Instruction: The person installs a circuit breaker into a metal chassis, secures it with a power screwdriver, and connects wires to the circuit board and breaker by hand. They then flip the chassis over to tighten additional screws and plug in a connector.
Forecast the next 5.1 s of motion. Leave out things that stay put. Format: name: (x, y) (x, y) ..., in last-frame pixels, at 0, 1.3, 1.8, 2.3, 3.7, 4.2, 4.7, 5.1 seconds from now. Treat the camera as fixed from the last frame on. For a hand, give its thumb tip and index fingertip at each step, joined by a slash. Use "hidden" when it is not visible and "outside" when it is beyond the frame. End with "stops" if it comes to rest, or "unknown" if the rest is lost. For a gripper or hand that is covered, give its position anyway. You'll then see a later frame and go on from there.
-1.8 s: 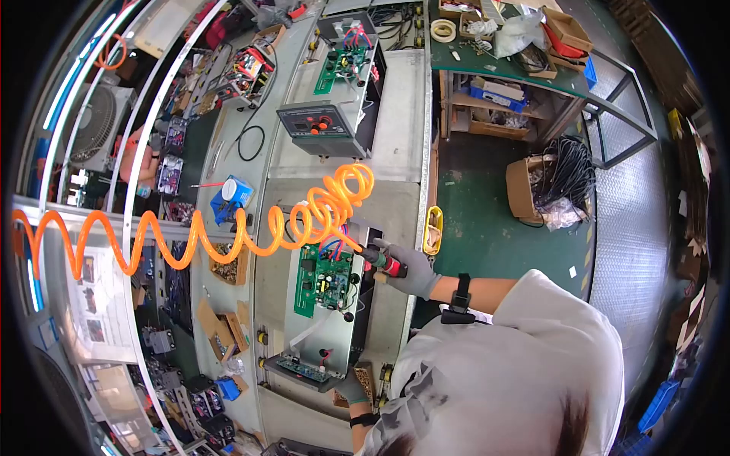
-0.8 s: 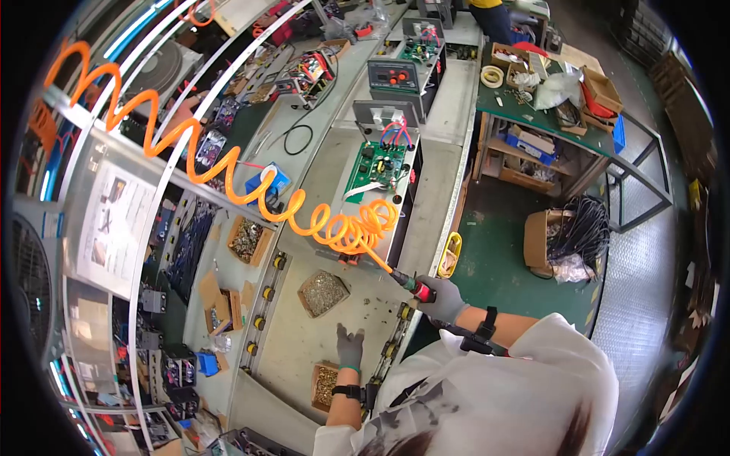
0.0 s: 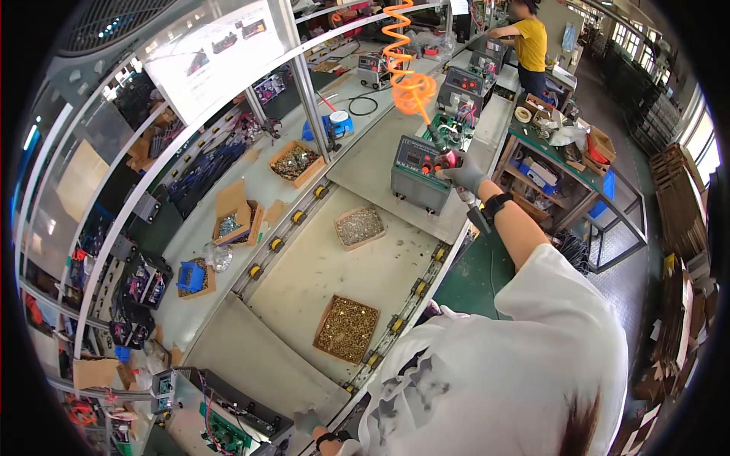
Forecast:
red pneumatic screwdriver: (452, 163) (415, 280) (420, 266) (414, 272) (411, 272) stops
metal chassis with green circuit board: (219, 420) (335, 290) (338, 286) (317, 285) (294, 296) stops
white circuit breaker with red switches: hidden (338, 350) (326, 354) (357, 294) (365, 312) (372, 319) (371, 315) (365, 314)
flat gray conveyor pallet: (257, 365) (336, 242) stops
left hand: (313, 408)/(298, 415) (355, 377)/(336, 360) (336, 372)/(300, 345) (355, 311)/(331, 284) (361, 326)/(350, 309) (362, 328)/(353, 314) (360, 333)/(358, 307) (355, 332)/(349, 305)
right hand: (436, 174)/(438, 161) (406, 284)/(397, 268) (410, 272)/(405, 258) (403, 282)/(397, 265) (392, 284)/(393, 272) stops

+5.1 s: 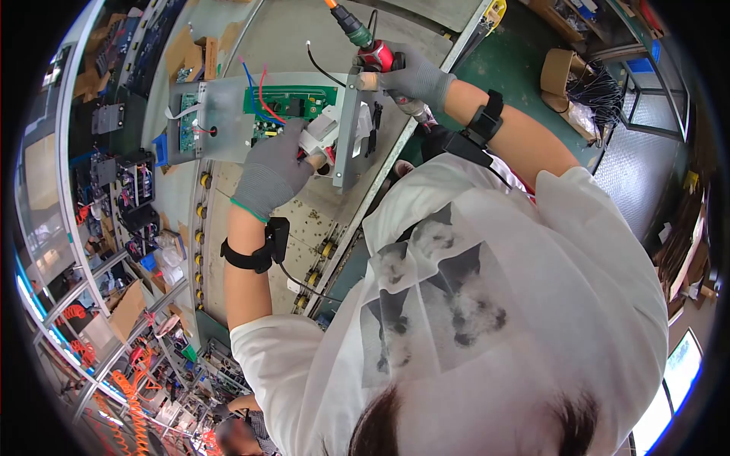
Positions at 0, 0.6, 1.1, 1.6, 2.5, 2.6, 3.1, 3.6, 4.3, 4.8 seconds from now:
red pneumatic screwdriver: (382, 62) (375, 68) (375, 70) (379, 67) (381, 61) (380, 60) (381, 61) (380, 61) (384, 61) (425, 49)
white circuit breaker with red switches: (327, 131) (321, 148) (315, 146) (320, 139) (318, 139) (317, 139) (326, 124) (317, 132) (322, 124) (295, 119)
left hand: (315, 159)/(303, 123) (313, 172)/(297, 144) (312, 172)/(294, 144) (320, 168)/(303, 140) (314, 160)/(302, 129) (317, 160)/(304, 129) (329, 143)/(313, 105) (313, 157)/(310, 113) (320, 147)/(310, 110) (291, 155)/(278, 123)
right hand: (355, 84)/(358, 65) (353, 91)/(353, 73) (353, 94)/(353, 75) (353, 88)/(360, 71) (358, 82)/(365, 68) (357, 79)/(362, 65) (351, 81)/(358, 63) (353, 83)/(357, 65) (354, 81)/(360, 63) (399, 59)/(400, 46)

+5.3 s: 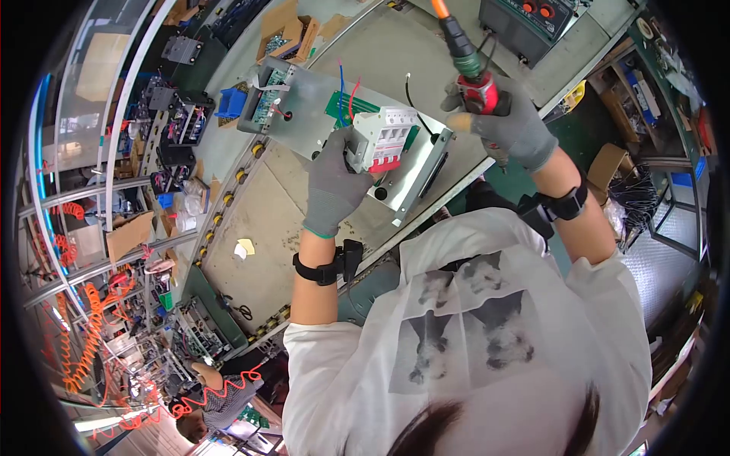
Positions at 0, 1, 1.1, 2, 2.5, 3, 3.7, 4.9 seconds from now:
red pneumatic screwdriver: (481, 98) (479, 71) (457, 83) (436, 77) (406, 125) (384, 150) (366, 164) (365, 173)
white circuit breaker with red switches: (383, 139) (373, 141) (373, 138) (364, 149) (368, 169) (354, 171) (343, 185) (338, 188)
left hand: (380, 167)/(354, 137) (373, 177)/(348, 142) (372, 175)/(349, 141) (367, 184)/(345, 144) (362, 193)/(358, 145) (321, 168)/(344, 138) (342, 179)/(325, 162) (329, 195)/(324, 176)
right hand: (459, 124)/(452, 90) (442, 95)/(442, 57) (426, 111)/(424, 71) (413, 108)/(415, 66) (392, 170)/(389, 131) (380, 205)/(347, 137) (362, 200)/(339, 145) (359, 211)/(337, 152)

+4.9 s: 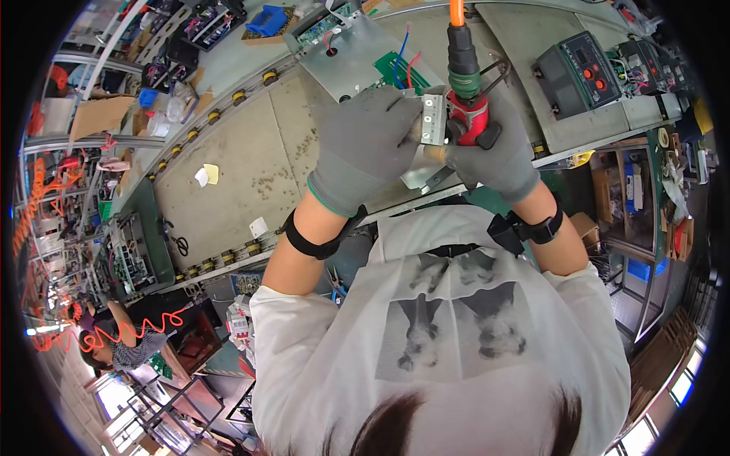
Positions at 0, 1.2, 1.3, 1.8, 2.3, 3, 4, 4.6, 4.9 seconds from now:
red pneumatic screwdriver: (468, 119) (478, 110) (483, 114) (528, 132) (506, 138) (522, 131) (509, 142) (540, 175) (557, 197)
metal chassis with green circuit board: (382, 82) (382, 82) (382, 82) (382, 82) (392, 93) (408, 84) (409, 86) (413, 87) (417, 85)
white circuit breaker with red switches: (429, 121) (418, 111) (422, 116) (424, 124) (432, 133) (470, 146) (480, 148) (487, 152) (489, 152)
left hand: (410, 124)/(420, 103) (339, 110)/(320, 98) (383, 117)/(355, 76) (426, 149)/(428, 107) (431, 144)/(432, 125) (464, 143)/(466, 118) (452, 174)/(462, 125) (457, 169)/(462, 125) (461, 170)/(465, 125)
right hand: (443, 150)/(447, 89) (444, 144)/(457, 82) (453, 146)/(460, 85) (497, 143)/(511, 110) (489, 140)/(495, 124) (508, 128)/(507, 117) (489, 152)/(506, 122) (523, 174)/(532, 154) (541, 191)/(552, 176)

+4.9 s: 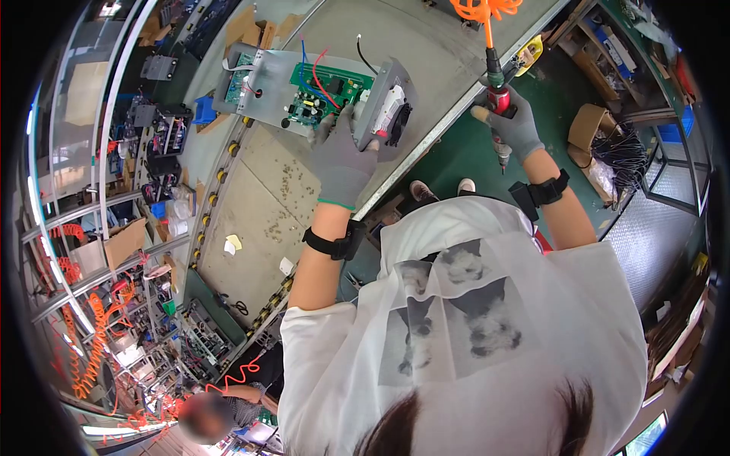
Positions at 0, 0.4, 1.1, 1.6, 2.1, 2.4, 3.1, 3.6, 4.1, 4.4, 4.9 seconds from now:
red pneumatic screwdriver: (498, 105) (492, 100) (510, 116) (506, 118) (511, 121) (466, 149) (415, 185) (413, 194) (423, 194) (447, 189) (498, 202)
white circuit breaker with red switches: (388, 112) (396, 100) (395, 107) (395, 97) (384, 110) stops
left hand: (373, 144)/(349, 106) (403, 124)/(402, 107) (408, 140)/(396, 133) (403, 102)/(398, 97) (431, 176)/(415, 169) (473, 192)/(453, 142) (385, 186)/(378, 183) (317, 193)/(310, 192) (310, 192)/(310, 196) (293, 199)/(297, 194) (389, 159)/(400, 157)
right hand: (474, 111)/(483, 88) (466, 114)/(472, 83) (489, 124)/(499, 99) (487, 125)/(496, 102) (489, 126)/(493, 104) (459, 161)/(449, 135) (417, 196)/(424, 190) (412, 207)/(426, 198) (432, 208)/(434, 201) (452, 205)/(460, 199) (502, 217)/(507, 212)

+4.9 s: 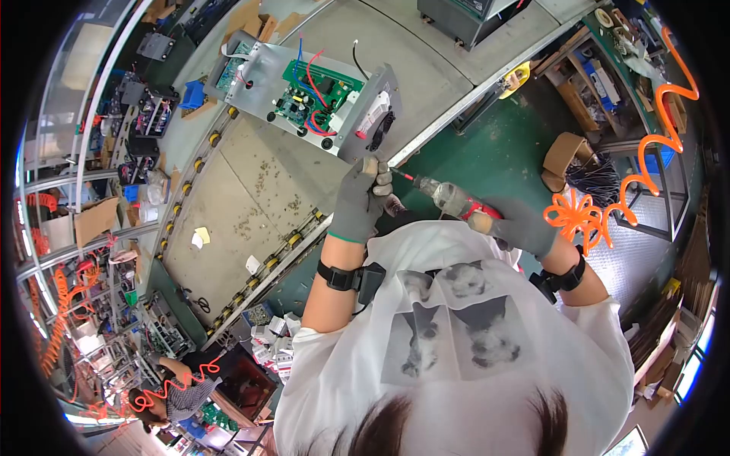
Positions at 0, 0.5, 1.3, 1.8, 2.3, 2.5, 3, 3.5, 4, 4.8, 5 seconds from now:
red pneumatic screwdriver: (468, 209) (474, 215) (471, 219) (456, 182) (439, 170) (447, 173) (441, 173) (429, 172) (431, 167) stops
white circuit breaker with red switches: (372, 115) (372, 115) (372, 115) (372, 115) (372, 115) (369, 116) (358, 111) (356, 111) (362, 112) (364, 116) (356, 115)
small screw: hidden (404, 173) (414, 177) (426, 146) (420, 142) (428, 145) (422, 143) (410, 139) (416, 139) (412, 137) hidden
left hand: (366, 159)/(377, 159) (395, 164)/(407, 168) (408, 176)/(415, 168) (356, 144)/(346, 115) (349, 137)/(336, 120) (376, 123)/(354, 109) (369, 104)/(354, 98) (365, 99)/(348, 96) (371, 100)/(356, 97) (376, 98)/(360, 97) (356, 93)/(340, 97)
right hand: (471, 221)/(476, 220) (483, 231)/(484, 225) (476, 229)/(471, 227) (457, 192)/(458, 201) (439, 185)/(443, 193) (447, 186)/(450, 197) (441, 187)/(443, 197) (426, 186)/(433, 201) (429, 183)/(439, 190) (426, 174)/(440, 189) (426, 180)/(437, 184)

